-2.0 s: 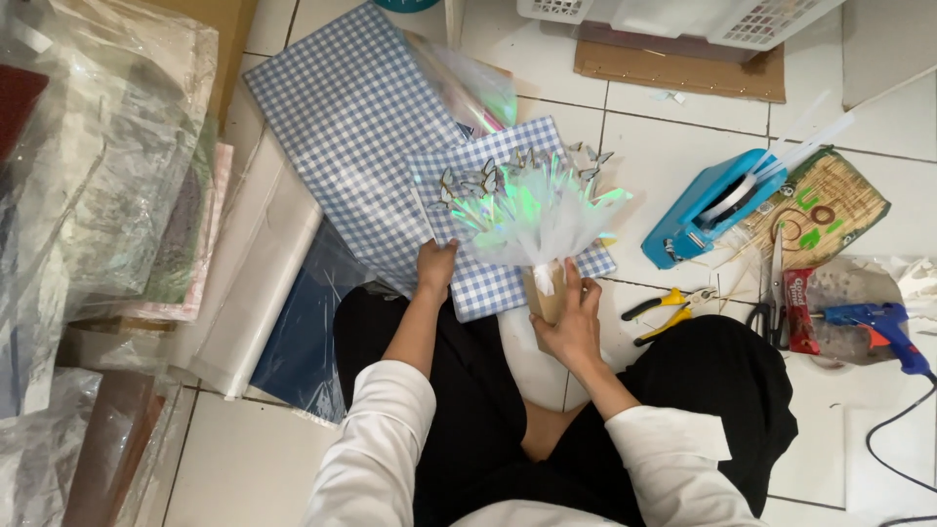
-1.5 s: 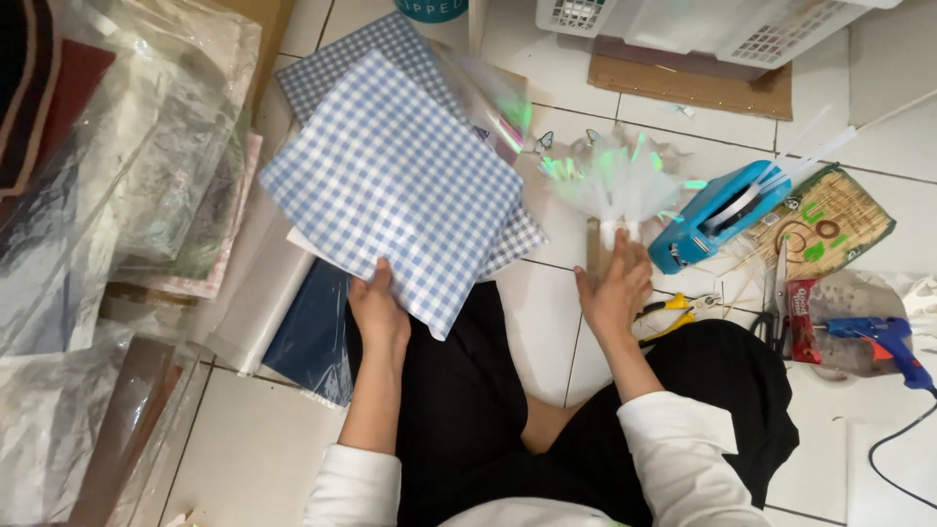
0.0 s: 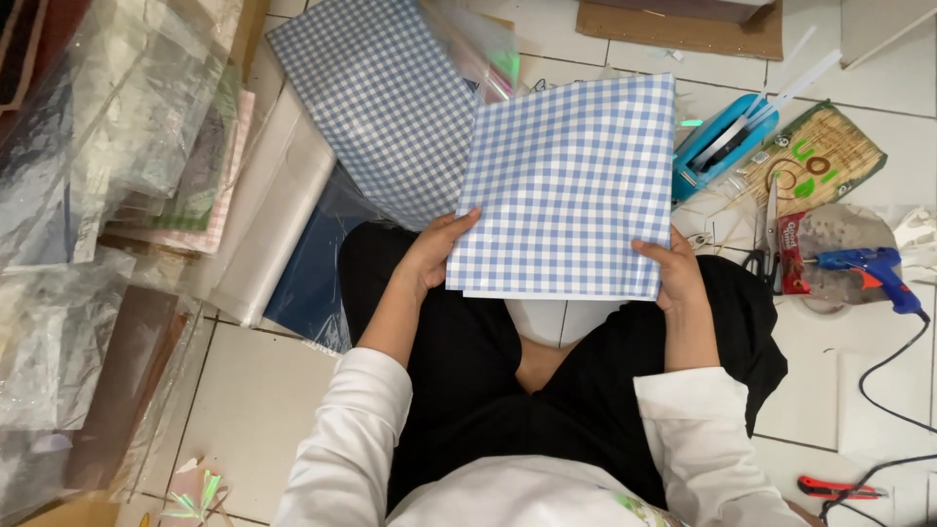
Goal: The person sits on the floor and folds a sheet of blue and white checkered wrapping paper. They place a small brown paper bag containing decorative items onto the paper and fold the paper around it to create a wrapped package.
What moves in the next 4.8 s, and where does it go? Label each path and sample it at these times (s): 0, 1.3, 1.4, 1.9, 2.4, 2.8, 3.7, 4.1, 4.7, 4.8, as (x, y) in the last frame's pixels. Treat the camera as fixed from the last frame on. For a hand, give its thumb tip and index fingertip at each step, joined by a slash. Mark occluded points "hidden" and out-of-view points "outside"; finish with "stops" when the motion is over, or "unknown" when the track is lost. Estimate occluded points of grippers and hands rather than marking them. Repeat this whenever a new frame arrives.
blue checkered wrapping paper sheet: (565, 190) (473, 203) (472, 199) (483, 240) (502, 201) (524, 177) (564, 152) (592, 140) (409, 61) (413, 76)
left hand: (482, 209)/(487, 215) (410, 222)/(419, 221) (408, 221)/(418, 220) (417, 231)/(427, 231) (423, 228)/(433, 230) (442, 212)/(448, 209) (445, 202)/(465, 196) (561, 232)/(561, 225) (448, 148)/(458, 169) (443, 150)/(456, 177)
right hand: (631, 244)/(637, 217) (591, 251)/(585, 218) (588, 254)/(588, 215) (568, 253)/(552, 243) (576, 264)/(574, 234) (593, 246)/(597, 227) (613, 234)/(620, 220) (639, 228)/(644, 219) (751, 260)/(756, 260) (739, 262)/(744, 262)

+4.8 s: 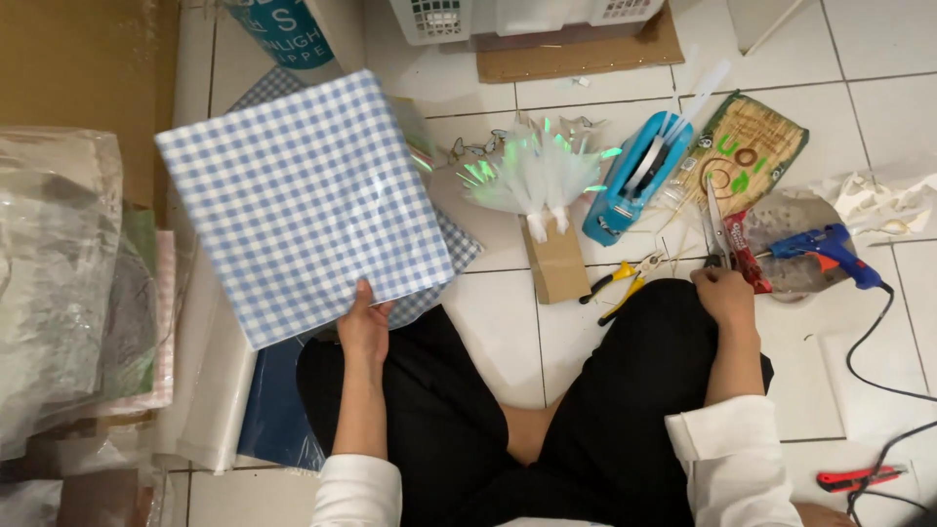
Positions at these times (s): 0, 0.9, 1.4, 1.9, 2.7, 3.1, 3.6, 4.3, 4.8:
blue checkered wrapping paper sheet: (307, 205) (399, 207) (426, 242) (421, 241) (412, 212) (485, 211) (490, 233) (491, 222) (458, 220)
brown paper bag with butterfly bouquet: (545, 198) (577, 182) (480, 248) (491, 231) (552, 194) stops
left hand: (360, 266)/(383, 287) (399, 273)/(406, 274) (429, 286)/(426, 279) (427, 284)/(418, 278) (420, 311)/(416, 292) (467, 305)/(468, 293) (404, 292)/(405, 277) (449, 304)/(454, 283) (477, 304)/(478, 297)
right hand: (697, 270)/(703, 267) (555, 278)/(627, 224) (525, 315)/(541, 254) (525, 304)/(551, 246) (525, 276)/(522, 248) (534, 314)/(543, 287) (530, 306)/(541, 285) (532, 300)/(540, 281) (676, 261)/(679, 256)

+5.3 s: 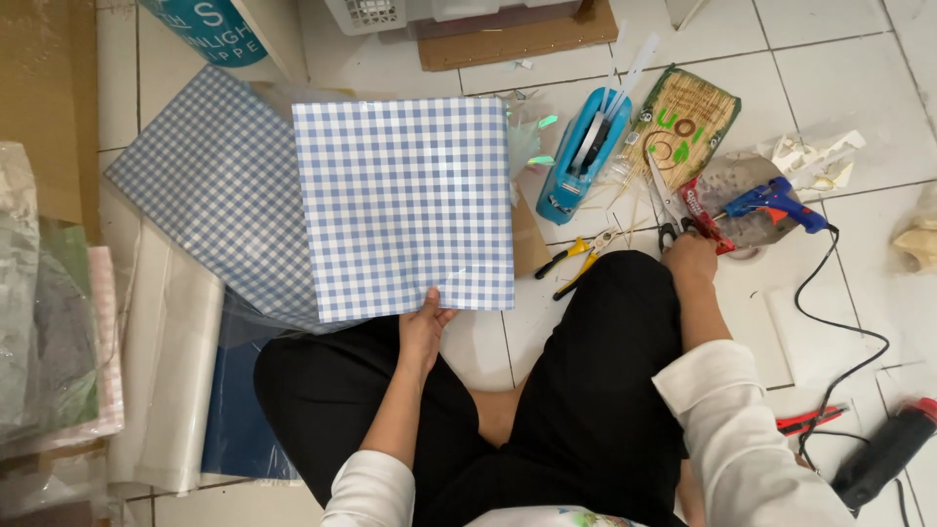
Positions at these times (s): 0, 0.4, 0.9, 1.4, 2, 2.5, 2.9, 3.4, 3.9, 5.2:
blue checkered wrapping paper sheet: (407, 206) (386, 209) (347, 221) (360, 217) (370, 223) (394, 237) (398, 239) (408, 244) (447, 246) (485, 233)
black-handled scissors: (669, 212) (658, 220) (519, 393) (489, 374) (479, 381) (485, 353) (493, 344) (504, 326) (546, 230) (650, 203)
left hand: (433, 281)/(437, 281) (422, 285)/(427, 283) (404, 292)/(409, 280) (412, 294)/(415, 286) (420, 300)/(421, 293) (436, 316)/(437, 310) (437, 315)/(439, 315) (441, 314)/(443, 314) (453, 325)/(457, 303) (468, 316)/(470, 326)
right hand: (667, 246)/(683, 246) (658, 247)/(677, 250) (577, 426)/(515, 426) (537, 399)/(479, 407) (509, 400)/(480, 411) (514, 379)/(481, 390) (518, 369)/(488, 382) (526, 336)/(495, 358) (569, 246)/(530, 271) (582, 225)/(586, 217)

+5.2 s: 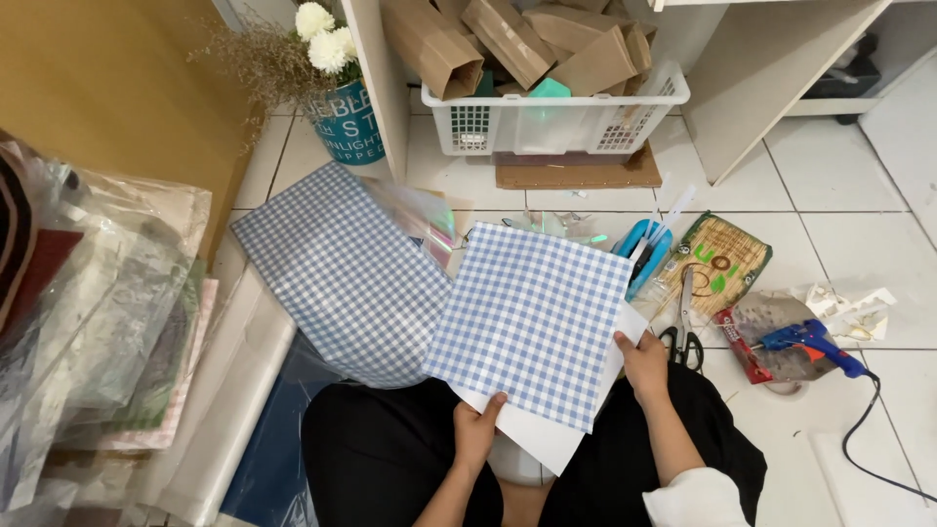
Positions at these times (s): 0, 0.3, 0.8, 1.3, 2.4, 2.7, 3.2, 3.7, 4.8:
blue checkered wrapping paper sheet: (530, 322) (530, 327) (522, 329) (576, 272) (481, 358) (496, 369) (473, 359) (501, 355) (483, 343)
checkered paper sheet with white back: (542, 436) (547, 455) (517, 455) (398, 328) (406, 351) stops
left hand: (504, 395)/(504, 406) (525, 415)/(512, 415) (499, 414)/(486, 412) (360, 364)/(319, 360) (448, 373)/(465, 367) (430, 359)/(462, 360) (482, 376)/(468, 367) (489, 388)/(479, 367) (495, 374)/(487, 370)
right hand: (618, 328)/(621, 324) (623, 316)/(621, 308) (594, 323)/(594, 318) (632, 330)/(619, 320) (463, 446)/(461, 398) (494, 418)/(496, 423) (521, 375)/(547, 358) (559, 350)/(566, 343) (504, 379)/(528, 344)

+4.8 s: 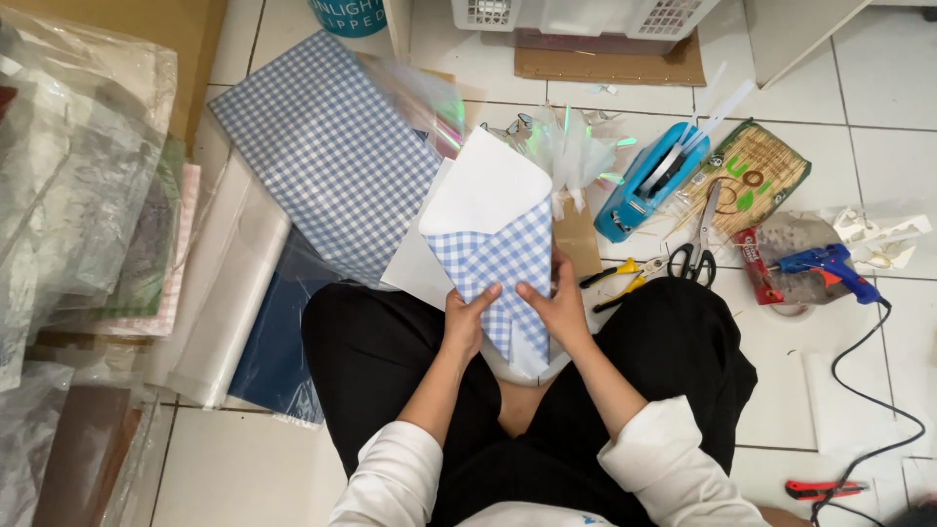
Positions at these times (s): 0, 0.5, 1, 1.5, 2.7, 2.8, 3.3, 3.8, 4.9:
blue checkered wrapping paper sheet: (495, 246) (514, 249) (516, 247) (502, 244) (503, 233) (503, 233) (499, 233) (508, 235) (507, 233)
left hand: (506, 279)/(497, 274) (501, 278)/(499, 278) (511, 282)/(502, 283) (507, 274)/(497, 269) (500, 263)/(495, 258) (500, 264)/(496, 259) (502, 265)/(494, 259) (498, 262)/(497, 255) (505, 268)/(499, 259)
right hand: (516, 284)/(542, 250) (515, 273)/(522, 271) (528, 264)/(530, 269) (511, 275)/(524, 273) (507, 270)/(518, 265) (506, 270)/(519, 264) (502, 275)/(514, 270) stops

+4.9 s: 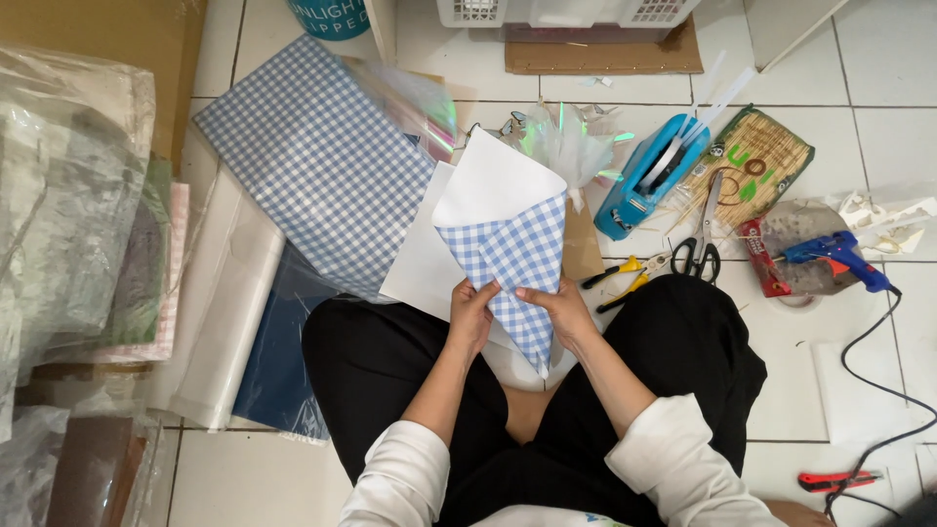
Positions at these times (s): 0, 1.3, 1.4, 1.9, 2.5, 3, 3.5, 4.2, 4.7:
blue checkered wrapping paper sheet: (505, 242) (546, 255) (545, 253) (536, 253) (531, 261) (536, 254) (532, 263) (514, 244) (500, 249)
left hand: (504, 278)/(498, 268) (517, 276)/(514, 272) (515, 276)/(512, 273) (516, 277)/(514, 275) (516, 281)/(515, 279) (514, 275)/(510, 269) (509, 277)/(502, 268) (510, 271)/(504, 257) (499, 260)/(495, 265)
right hand: (509, 288)/(518, 278) (635, 236)/(629, 241) (636, 227)/(629, 228) (544, 253)/(543, 224) (542, 255)/(562, 233) (596, 241)/(617, 240) (599, 250)/(616, 250) (533, 258)/(526, 248) (510, 271)/(518, 261)

